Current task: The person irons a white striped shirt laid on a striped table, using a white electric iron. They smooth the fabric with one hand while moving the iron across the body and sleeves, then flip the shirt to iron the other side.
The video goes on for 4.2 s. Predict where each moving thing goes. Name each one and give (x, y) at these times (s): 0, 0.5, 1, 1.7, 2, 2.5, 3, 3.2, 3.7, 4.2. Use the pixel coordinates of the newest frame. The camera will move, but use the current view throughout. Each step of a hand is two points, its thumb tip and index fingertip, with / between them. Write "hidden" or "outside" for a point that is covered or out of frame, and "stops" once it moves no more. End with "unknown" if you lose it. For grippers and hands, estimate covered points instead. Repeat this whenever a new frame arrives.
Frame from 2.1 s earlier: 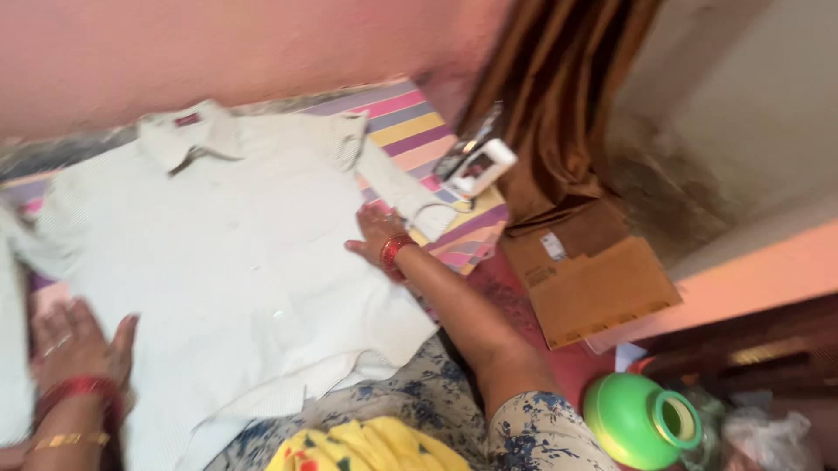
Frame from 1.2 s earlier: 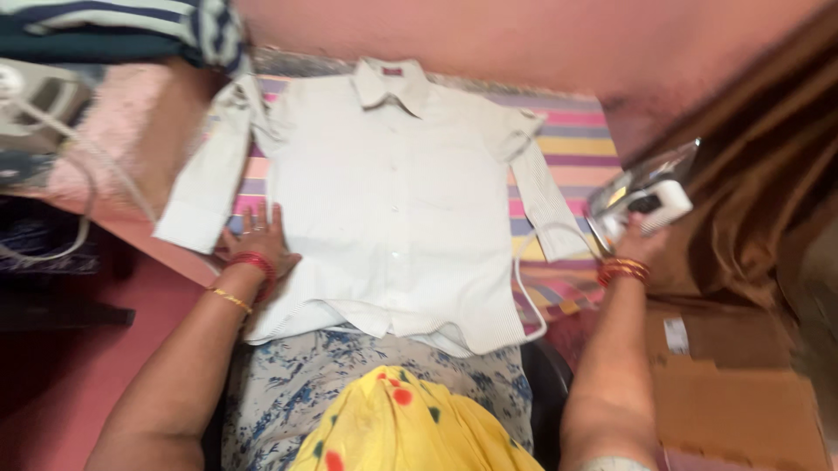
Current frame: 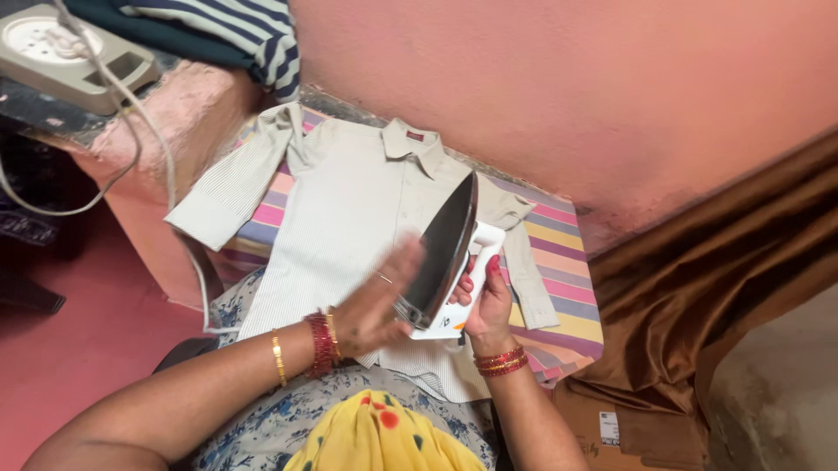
white electric iron: (452, 262) (451, 275) (466, 288) (450, 264) (445, 257) (436, 226) (434, 221) (437, 222) (440, 226) (442, 215)
left hand: (412, 327)/(419, 249) (413, 344)/(421, 253) (307, 258)/(295, 212) (306, 287)/(309, 226) (308, 285)/(312, 226) (309, 289)/(313, 228) (311, 288)/(317, 227) (312, 288)/(318, 228) (307, 272)/(320, 228) (308, 277)/(320, 228)
right hand: (499, 259)/(472, 267) (495, 263)/(473, 275) (476, 273)/(475, 272) (456, 251)/(452, 246) (454, 245)/(466, 225) (443, 212)/(456, 194) (443, 214)/(446, 189) (448, 217)/(448, 191) (449, 220)/(453, 195) (451, 206)/(457, 186)

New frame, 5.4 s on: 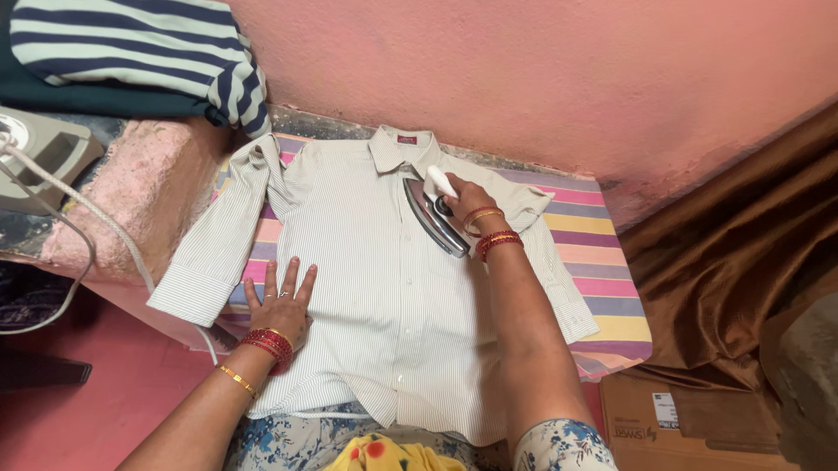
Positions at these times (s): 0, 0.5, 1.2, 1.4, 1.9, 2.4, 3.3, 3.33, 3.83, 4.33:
white electric iron: (437, 209) (437, 209) (444, 208) (442, 206) (456, 205) (452, 204) (468, 207) (469, 206) (468, 210) (479, 252)
left hand: (306, 320)/(314, 267) (305, 318)/(315, 267) (307, 319)/(315, 266) (307, 319)/(313, 266) (305, 320)/(313, 265) (310, 321)/(316, 268) (304, 319)/(313, 266) (304, 319)/(314, 266) (306, 311)/(318, 263) (311, 300)/(324, 256)
right hand: (443, 196)/(445, 169) (446, 197)/(447, 171) (451, 194)/(460, 180) (445, 192)/(457, 168) (457, 189)/(470, 166) (455, 189)/(463, 167) (472, 190)/(482, 178) (473, 188)/(482, 177) (471, 193)/(481, 183) (484, 231)/(492, 222)

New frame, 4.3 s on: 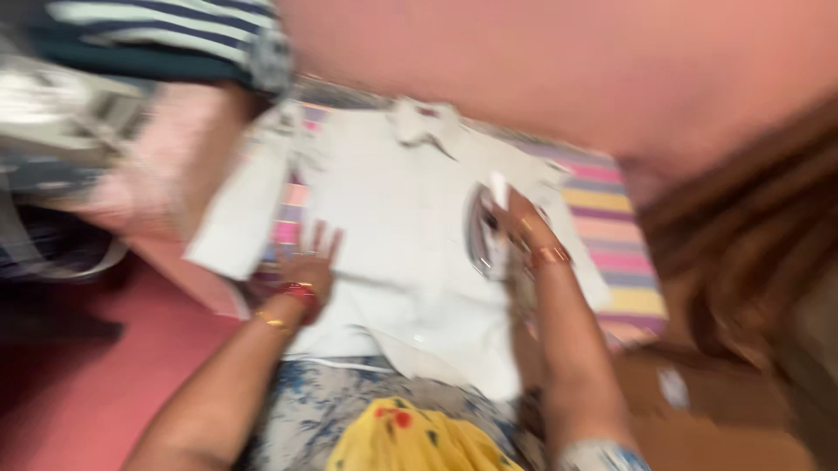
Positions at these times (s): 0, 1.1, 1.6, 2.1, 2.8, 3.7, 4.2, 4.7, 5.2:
white electric iron: (488, 226) (470, 211) (483, 278) (506, 247) (511, 270) (499, 206) (499, 198) (489, 231) (480, 234)
left hand: (323, 273)/(336, 230) (294, 276)/(315, 213) (317, 294)/(322, 242) (324, 298)/(329, 244) unknown
right hand: (492, 204)/(500, 196) (473, 217)/(486, 215) (485, 263)/(495, 249) (511, 234)/(521, 223) (516, 255)/(526, 243) (505, 192)/(514, 185) (504, 184)/(515, 179) (496, 214)/(509, 211) (487, 218)/(498, 214)

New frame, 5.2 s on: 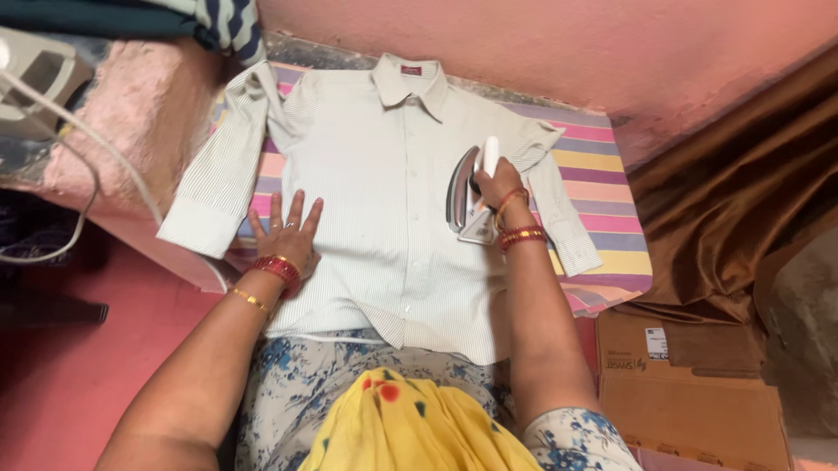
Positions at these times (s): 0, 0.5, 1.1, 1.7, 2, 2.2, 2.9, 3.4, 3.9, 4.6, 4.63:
white electric iron: (473, 191) (407, 214) (342, 187) (342, 197) (340, 196) (336, 189) (334, 199) (344, 199) (342, 180) (349, 150) (349, 150)
left hand: (316, 256)/(319, 202) (317, 257)/(304, 196) (298, 216)/(285, 191) (303, 226)/(291, 221) (303, 228)/(291, 225) (304, 227)/(291, 224) (306, 228)/(291, 225) (300, 249)/(288, 250) (308, 236)/(292, 230) (312, 240)/(300, 229) (313, 240)/(300, 230)
right hand: (480, 173)/(492, 170) (408, 199)/(414, 182) (338, 176)/(342, 151) (340, 185)/(335, 153) (339, 185)/(335, 153) (335, 179)/(330, 149) (333, 188)/(333, 161) (341, 185)/(344, 162) (339, 162)/(350, 148) (345, 132)/(355, 120) (345, 131)/(355, 119)

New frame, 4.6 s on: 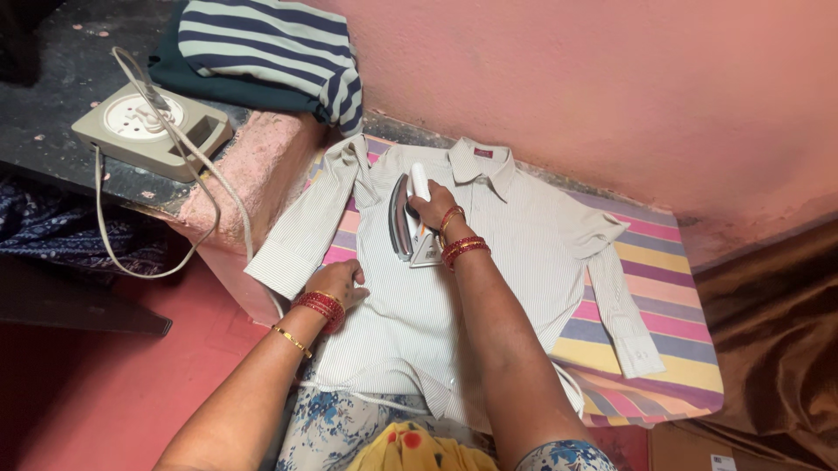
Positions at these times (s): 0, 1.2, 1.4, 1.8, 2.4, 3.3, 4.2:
white electric iron: (411, 216) (423, 202) (428, 194) (417, 208) (432, 187) (450, 211) (432, 254)
right hand: (411, 199)/(422, 189) (424, 182)/(439, 183) (429, 174)/(442, 176) (422, 182)/(439, 185) (435, 162)/(450, 170) (451, 185)/(466, 195) (433, 227)/(454, 234)

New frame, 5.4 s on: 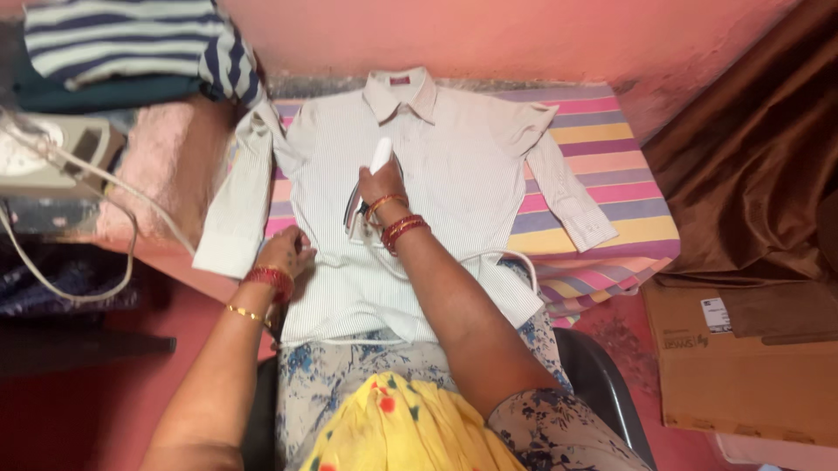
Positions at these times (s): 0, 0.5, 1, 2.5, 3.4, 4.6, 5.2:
white electric iron: (373, 194) (372, 196) (379, 189) (359, 209) (320, 201) (320, 209) (312, 218)
left hand: (312, 257)/(300, 249) (317, 259)/(301, 256) (324, 255)/(301, 251) (306, 280)/(290, 283) (304, 291)/(280, 280) (307, 290)/(288, 282) (304, 292)/(286, 287)
right hand: (361, 172)/(382, 157) (362, 174)/(380, 161) (367, 173)/(383, 169) (349, 198)/(362, 188) (317, 192)/(325, 172) (317, 198)/(321, 178) (310, 211)/(312, 187)

